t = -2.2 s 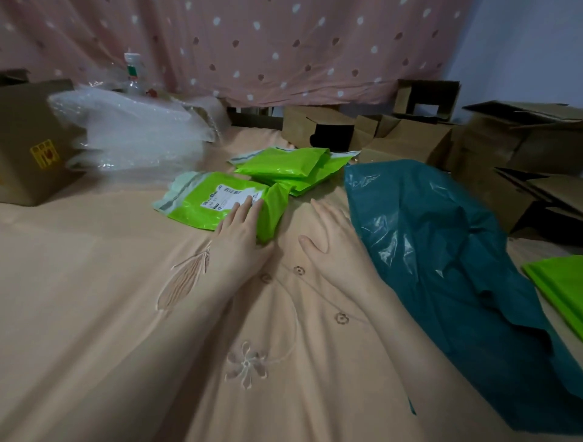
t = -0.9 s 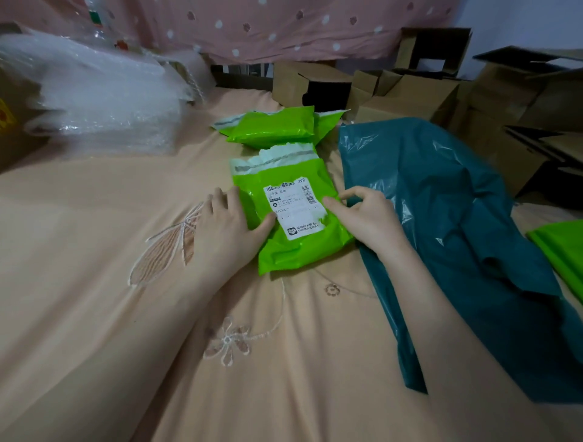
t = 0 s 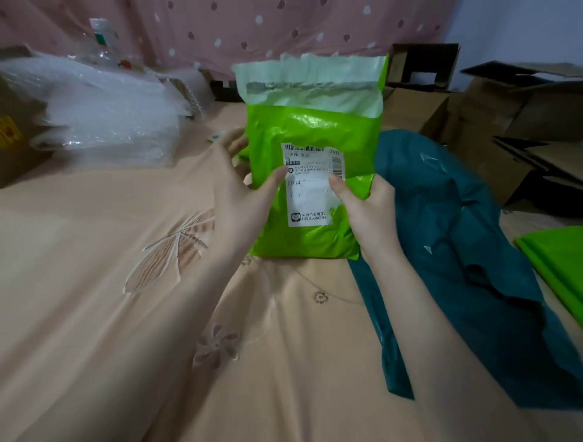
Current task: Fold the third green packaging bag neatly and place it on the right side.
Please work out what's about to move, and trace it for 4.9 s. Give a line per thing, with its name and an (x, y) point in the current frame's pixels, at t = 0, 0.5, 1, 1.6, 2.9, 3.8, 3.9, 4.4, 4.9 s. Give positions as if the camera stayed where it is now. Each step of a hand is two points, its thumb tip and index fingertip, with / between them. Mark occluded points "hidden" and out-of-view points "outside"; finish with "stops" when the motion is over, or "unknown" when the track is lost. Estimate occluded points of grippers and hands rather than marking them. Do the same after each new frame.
green mailer bag with white labels: (310, 164) (320, 167) (338, 166) (285, 128) (313, 134) (305, 245) (303, 247) (302, 250) (298, 236)
left hand: (286, 168)/(246, 134) (288, 197)/(286, 205) (294, 200)/(290, 177) (268, 168)/(287, 158) (253, 162)/(274, 181) (256, 235)/(235, 270) (248, 239)/(227, 275) (252, 235)/(238, 267) (251, 210)/(248, 227)
right hand: (328, 176)/(333, 174) (338, 172)/(343, 170) (329, 185)/(333, 180) (308, 188)/(297, 175) (343, 155)/(345, 193) (336, 264)/(371, 291) (338, 260)/(374, 289) (345, 242)/(379, 277) (334, 204)/(348, 236)

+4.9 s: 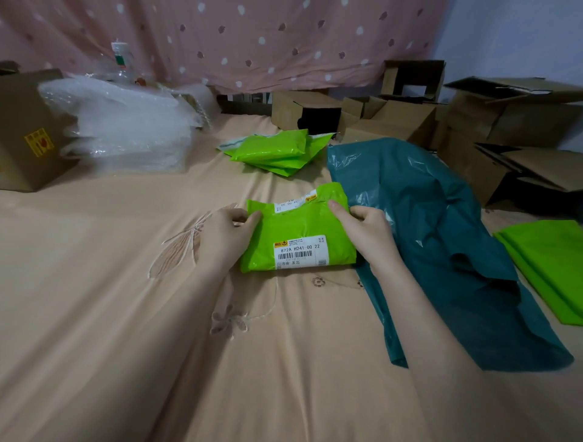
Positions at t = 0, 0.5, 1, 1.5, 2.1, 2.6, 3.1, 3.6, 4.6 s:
left hand: (257, 208)/(254, 223) (264, 209)/(262, 226) (259, 214)/(259, 230) (262, 207)/(268, 219) (267, 204)/(277, 208) (262, 199)/(272, 206) (262, 196)/(270, 205) (258, 199)/(264, 205) (258, 194)/(255, 192)
right hand: (329, 201)/(342, 230) (329, 223)/(328, 222) (325, 209)/(323, 218) (317, 221)/(315, 218) (331, 208)/(330, 201) (338, 206)/(335, 209) (337, 210)/(335, 204) (341, 206)/(336, 205) (347, 201)/(344, 203)

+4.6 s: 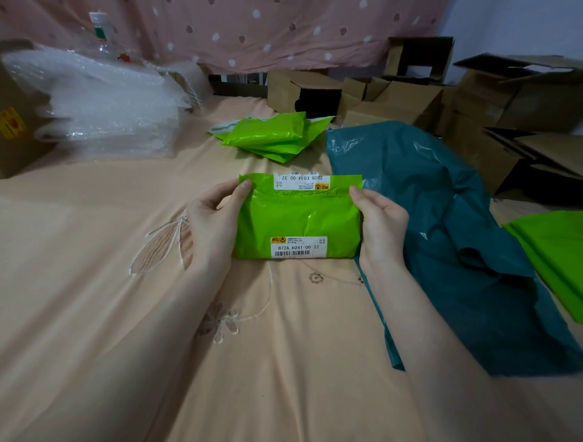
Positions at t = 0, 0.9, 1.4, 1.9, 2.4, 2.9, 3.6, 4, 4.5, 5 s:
green mailer bag with white labels: (298, 217) (297, 229) (303, 230) (291, 211) (293, 220) (301, 229) (295, 254) stops
left hand: (250, 181)/(247, 179) (249, 176)/(241, 167) (307, 187)/(294, 192) (275, 168)/(274, 182) (291, 176)/(289, 174) (278, 168)/(278, 182) (257, 230)/(240, 225) (290, 245)/(285, 233) (281, 257)/(279, 251) (278, 255)/(272, 252)
right hand: (348, 190)/(345, 192) (339, 192)/(354, 189) (331, 186)/(344, 181) (332, 183)/(325, 180) (329, 192)/(326, 194) (327, 190)/(324, 195) (336, 224)/(345, 225) (292, 235)/(297, 224) (290, 250)/(296, 237) (298, 249)/(310, 239)

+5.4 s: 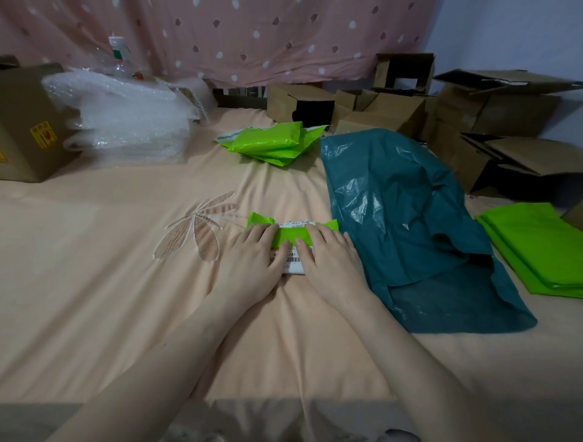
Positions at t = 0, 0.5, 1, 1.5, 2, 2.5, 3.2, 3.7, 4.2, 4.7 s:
green mailer bag with white labels: (291, 243) (292, 242) (291, 243) (295, 228) (323, 216) (404, 201) (489, 232) (485, 238) (482, 240) (480, 241)
left hand: (287, 242)/(275, 227) (291, 245)/(264, 213) (264, 225)/(263, 210) (265, 206)/(248, 189) (341, 178)/(343, 135) (408, 150)/(413, 181) (544, 218)/(526, 199) (540, 223)/(524, 208) (569, 291)/(575, 228) (561, 233)/(542, 210)
right hand: (297, 239)/(308, 225) (298, 240)/(310, 218) (312, 237)/(328, 215) (318, 233)/(340, 203) (367, 216)/(356, 196) (489, 208)/(483, 189) outside outside/(579, 224) (580, 233)/(570, 220) (566, 233)/(553, 216)

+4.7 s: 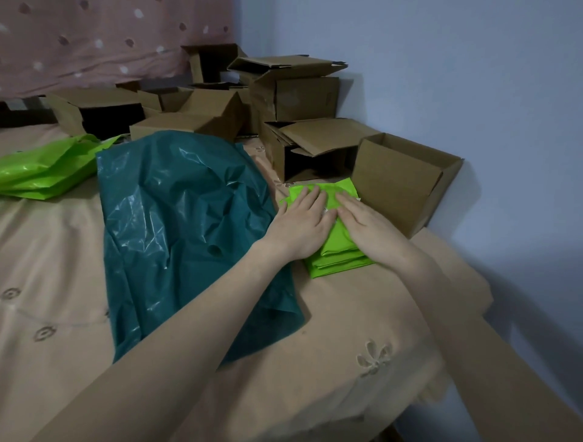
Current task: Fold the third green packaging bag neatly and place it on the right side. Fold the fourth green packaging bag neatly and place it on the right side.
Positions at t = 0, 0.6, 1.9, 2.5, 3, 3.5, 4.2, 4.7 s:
green mailer bag with white labels: (332, 217) (331, 215) (367, 203) stops
plain green mailer bag: (32, 161) (32, 161) (32, 161) (32, 161) (38, 164) (19, 142) (48, 183) (69, 176)
left hand: (333, 209)/(323, 189) (333, 206)/(320, 183) outside outside outside outside outside outside
right hand: (337, 208)/(333, 192) (334, 206)/(335, 184) (39, 157)/(56, 112) (17, 167)/(52, 146) (15, 160)/(37, 155) (12, 136)/(36, 135) outside outside

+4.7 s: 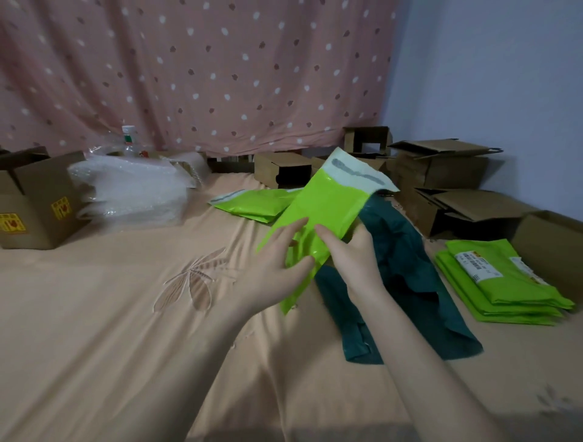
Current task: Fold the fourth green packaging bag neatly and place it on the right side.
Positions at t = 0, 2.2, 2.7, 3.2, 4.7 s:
plain green mailer bag: (321, 214) hidden (278, 227) (274, 225) (272, 243)

